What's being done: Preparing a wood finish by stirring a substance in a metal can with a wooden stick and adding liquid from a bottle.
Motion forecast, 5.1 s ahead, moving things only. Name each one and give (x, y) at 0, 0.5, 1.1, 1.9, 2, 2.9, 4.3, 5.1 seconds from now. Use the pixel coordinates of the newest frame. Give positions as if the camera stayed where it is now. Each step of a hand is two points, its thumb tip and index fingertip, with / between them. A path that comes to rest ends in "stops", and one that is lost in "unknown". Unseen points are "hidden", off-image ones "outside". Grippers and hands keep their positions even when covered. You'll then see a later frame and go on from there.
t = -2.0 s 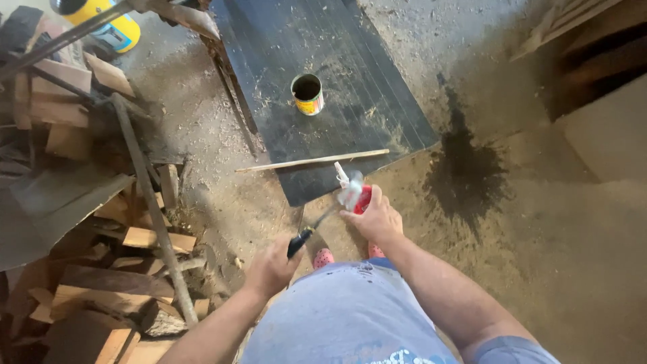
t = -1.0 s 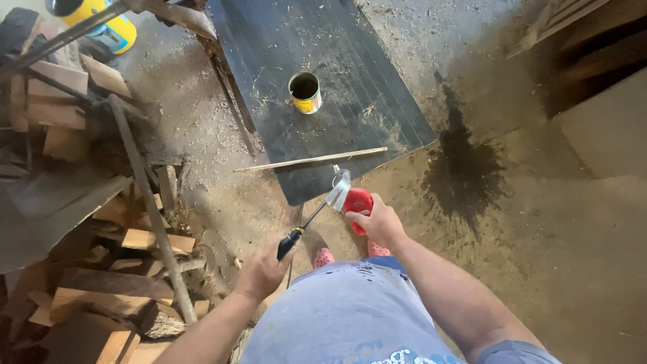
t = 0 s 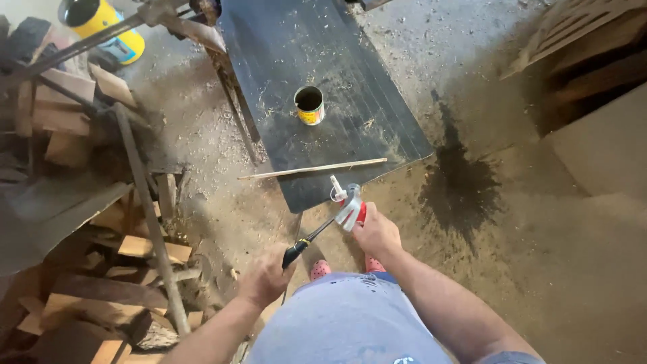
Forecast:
claw hammer with black handle: (314, 234) (302, 226) (309, 172) (312, 156) stops
red plastic bottle: (360, 215) (364, 224) (394, 232) (347, 158) (337, 154) (323, 156) (318, 154) (262, 153)
white nozzle cap: (338, 189) (348, 197) (391, 193) (337, 128) (329, 114) hidden hidden (278, 112)
left hand: (294, 258)/(289, 264) (284, 258)/(279, 256) (295, 195)/(282, 187) (348, 157)/(344, 160) (338, 152)/(336, 160) (317, 160)/(308, 167) (312, 162)/(310, 144) (263, 157)/(268, 145)
right hand: (355, 224)/(363, 221) (359, 233)/(369, 225) (389, 232)/(394, 220) (362, 167)/(356, 167) (362, 166)/(354, 165) (341, 155)/(347, 151) (345, 138)/(343, 131) (295, 109)/(286, 72)

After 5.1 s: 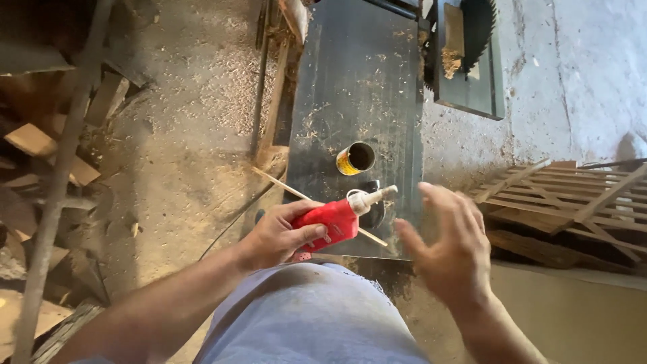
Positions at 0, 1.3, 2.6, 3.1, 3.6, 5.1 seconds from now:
red plastic bottle: (326, 224) (292, 255) (284, 265) (328, 237) (357, 221) (369, 144)
white nozzle cap: (368, 199) (349, 241) (330, 281) (369, 240) (411, 207) (421, 195)
left hand: (327, 233)/(333, 218) (288, 254)/(303, 240) (283, 255)/(290, 248) (320, 227)/(317, 222) (346, 202)/(345, 205) (372, 132)/(354, 127)
right hand: (398, 223)/(416, 187) (334, 269)/(339, 229) (315, 293)/(324, 266) (364, 241)/(370, 254) (414, 209)/(414, 209) (420, 199)/(416, 191)

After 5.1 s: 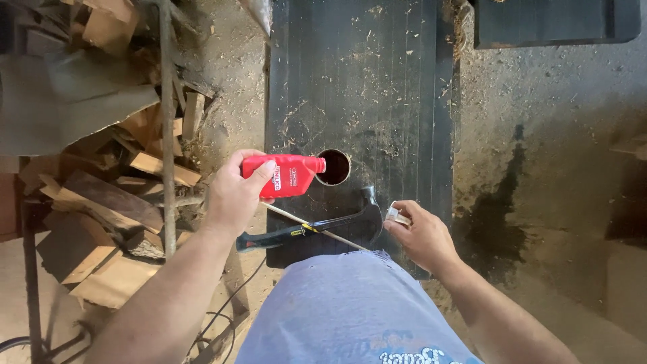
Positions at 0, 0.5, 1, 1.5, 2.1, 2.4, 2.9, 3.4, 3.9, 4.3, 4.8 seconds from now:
red plastic bottle: (281, 175) (286, 169) (288, 165) (294, 163) (303, 162) (306, 158) (304, 159) (298, 159) (290, 164) (296, 161) (286, 158)
left hand: (273, 164)/(264, 156) (281, 157)/(268, 146) (284, 158)/(272, 140) (291, 159)/(282, 134) (304, 166)/(297, 129) (306, 165)/(302, 121) (305, 169)/(301, 117) (304, 166)/(294, 118) (297, 167)/(296, 122) (300, 172)/(310, 132) (288, 177)/(289, 150)
right hand: (387, 224)/(394, 208) (391, 221)/(395, 205) (391, 222)/(395, 206) (390, 226)/(395, 211) (392, 230)/(397, 215) (392, 231)/(397, 217) (394, 229)/(395, 215) (395, 231)/(400, 207) (380, 223)/(393, 202) (299, 190)/(311, 150) (278, 179)/(285, 155)

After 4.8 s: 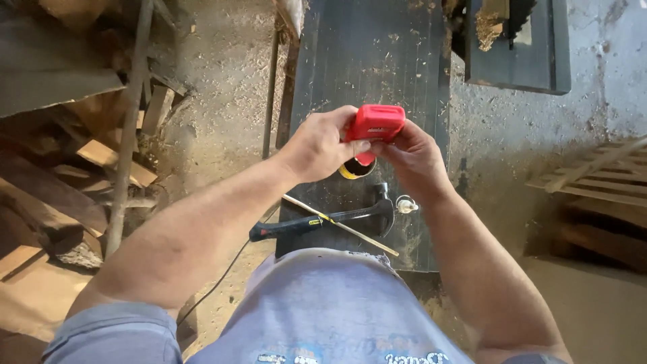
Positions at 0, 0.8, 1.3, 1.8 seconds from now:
left hand: (374, 144)/(371, 122) (381, 133)/(374, 118) (379, 132)/(373, 115) (375, 128)/(371, 112)
right hand: (366, 145)/(373, 124) (369, 136)/(375, 117) (371, 133)/(376, 113) (373, 131)/(377, 109)

